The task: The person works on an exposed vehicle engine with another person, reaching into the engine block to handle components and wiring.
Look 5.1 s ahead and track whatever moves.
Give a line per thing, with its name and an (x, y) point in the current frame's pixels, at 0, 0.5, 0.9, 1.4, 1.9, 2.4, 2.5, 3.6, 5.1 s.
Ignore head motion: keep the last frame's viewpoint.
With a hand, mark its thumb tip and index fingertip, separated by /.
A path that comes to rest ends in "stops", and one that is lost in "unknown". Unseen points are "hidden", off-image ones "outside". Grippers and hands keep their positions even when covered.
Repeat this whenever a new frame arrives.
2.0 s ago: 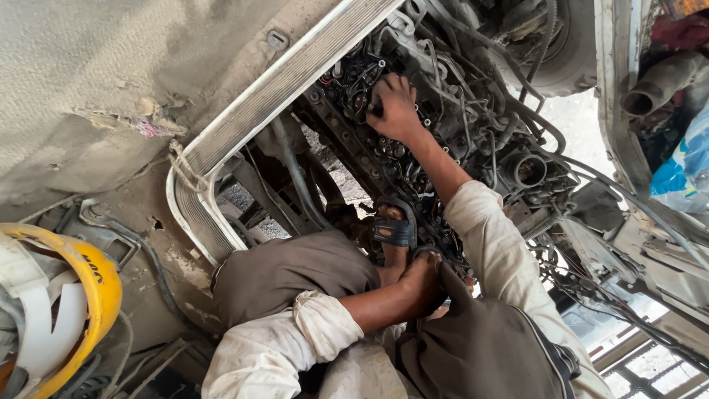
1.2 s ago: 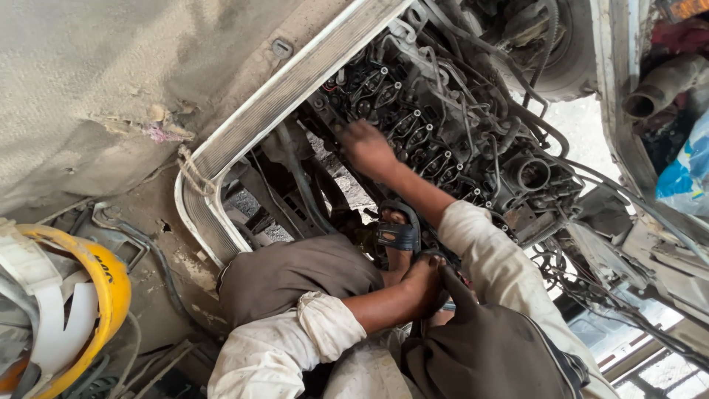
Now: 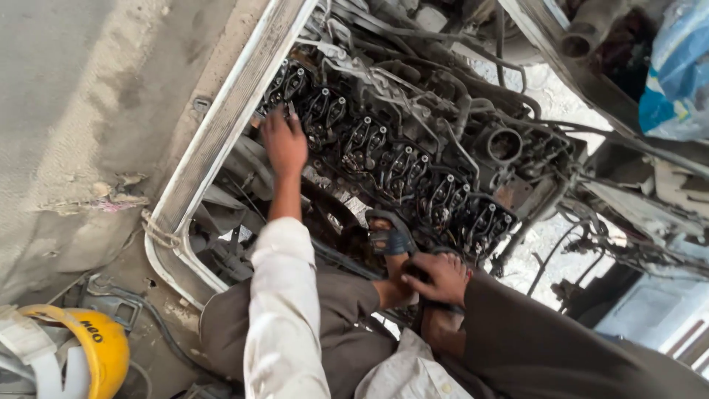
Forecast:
left hand: (296, 113)/(283, 103) (272, 86)/(255, 85) (275, 88)/(251, 89) (281, 91)/(255, 88) (316, 137)/(272, 113) (326, 153)/(279, 120) (330, 148)/(283, 121) (357, 176)/(346, 168) (363, 186)/(355, 181)
right hand: (408, 279)/(407, 266) (413, 283)/(416, 271) (411, 282)/(411, 270) (407, 284)/(404, 272) (406, 277)/(405, 266) (405, 272)/(404, 262) (404, 273)/(404, 263) (401, 270)/(401, 261) (400, 267)/(400, 259)

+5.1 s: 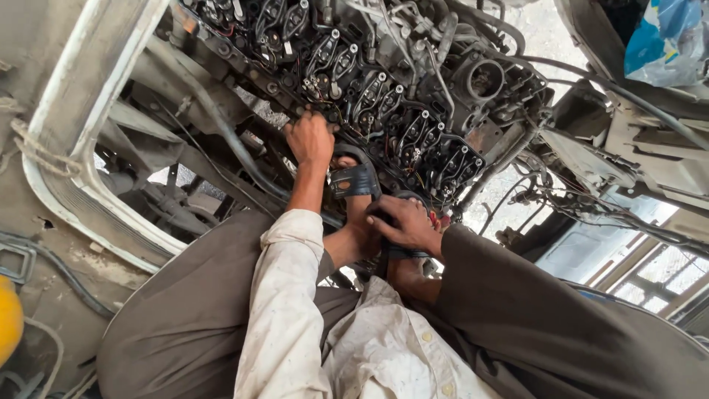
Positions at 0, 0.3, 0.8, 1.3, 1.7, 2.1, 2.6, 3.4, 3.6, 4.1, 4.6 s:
left hand: (328, 132)/(320, 125) (332, 124)/(320, 124) (291, 101)/(269, 90) (296, 94)/(284, 93) (243, 76)/(227, 63) (205, 66)/(193, 27) (218, 54)/(206, 35) outside (217, 7)/outside (200, 28)/(181, 7) (211, 24)/(194, 8)
right hand: (371, 220)/(371, 211) (372, 223)/(372, 214) (375, 222)/(375, 215) (376, 218)/(375, 211) (374, 216)/(372, 211) (367, 221)/(368, 215) (368, 218)/(369, 213) (369, 217)/(369, 208) (382, 209)/(378, 199) (355, 242)/(354, 232) (364, 234)/(363, 227)

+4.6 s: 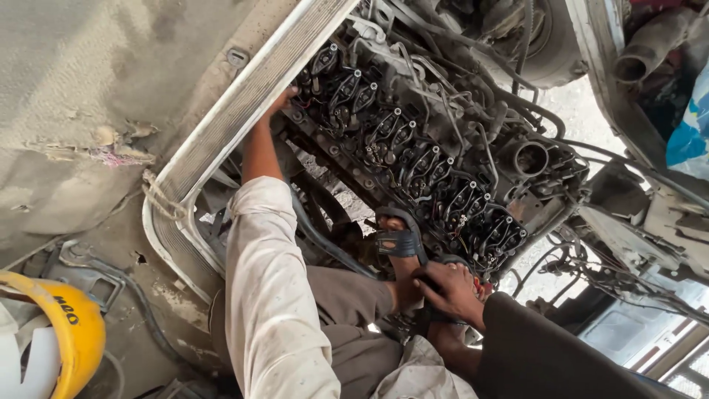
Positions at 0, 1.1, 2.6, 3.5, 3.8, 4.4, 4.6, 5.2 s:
left hand: (293, 87)/(280, 72) (284, 75)/(279, 61) (270, 70)/(268, 62) (271, 72)/(272, 65) (272, 70)/(273, 65) (277, 66)/(274, 64) (274, 68)/(274, 58) (274, 69)/(272, 58)

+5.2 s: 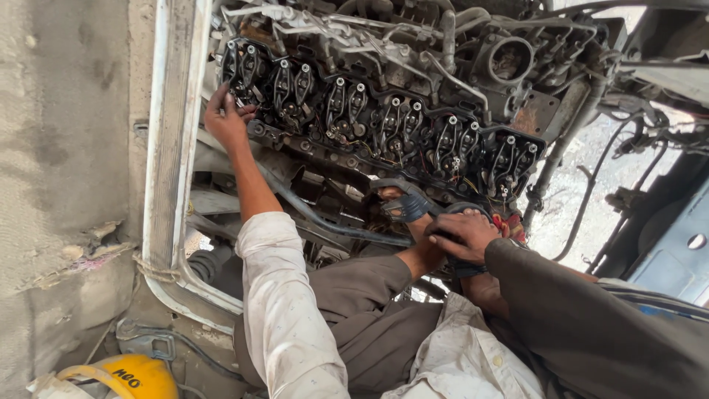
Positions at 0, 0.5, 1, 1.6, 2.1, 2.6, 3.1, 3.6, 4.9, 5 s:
small injector wiring connector: (238, 103) (226, 111) hidden hidden hidden hidden hidden hidden hidden hidden
left hand: (228, 93)/(222, 84) (228, 91)/(226, 93) (233, 100)/(237, 99) (257, 101)/(253, 101) (269, 101)/(268, 103) (284, 93)/(281, 96) (297, 87)/(299, 91) (301, 85)/(299, 87) (301, 79)/(295, 88) (298, 81)/(290, 90)
right hand: (435, 242)/(429, 234) (434, 240)/(428, 232) (437, 238)/(430, 231) (477, 177)/(465, 160) (283, 90)/(282, 77) (236, 103)/(223, 91) (234, 96)/(216, 79) (228, 85)/(206, 62) (250, 109)/(217, 93) (249, 112)/(215, 96)

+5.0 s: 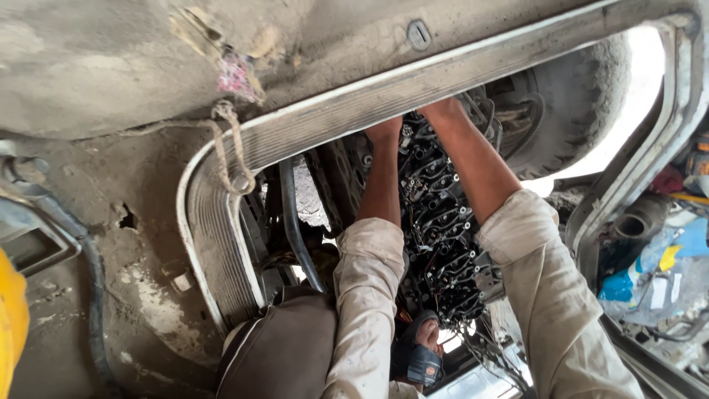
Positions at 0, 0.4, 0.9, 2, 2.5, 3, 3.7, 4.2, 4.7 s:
left hand: (399, 91)/(380, 81) (399, 92)/(383, 85) (400, 92)/(382, 87) (406, 89)/(383, 79) (395, 91)/(380, 90) (393, 91)/(382, 90) (393, 92)/(382, 89) (385, 85)/(375, 77) (379, 85)/(370, 75)
right hand: (388, 78)/(413, 47) (385, 81)/(411, 41) (386, 77)/(415, 56) (408, 71)/(413, 45) (402, 82)/(409, 69) (420, 67)/(414, 55) (402, 80)/(408, 66) (393, 79)/(401, 63) (395, 78)/(398, 62)

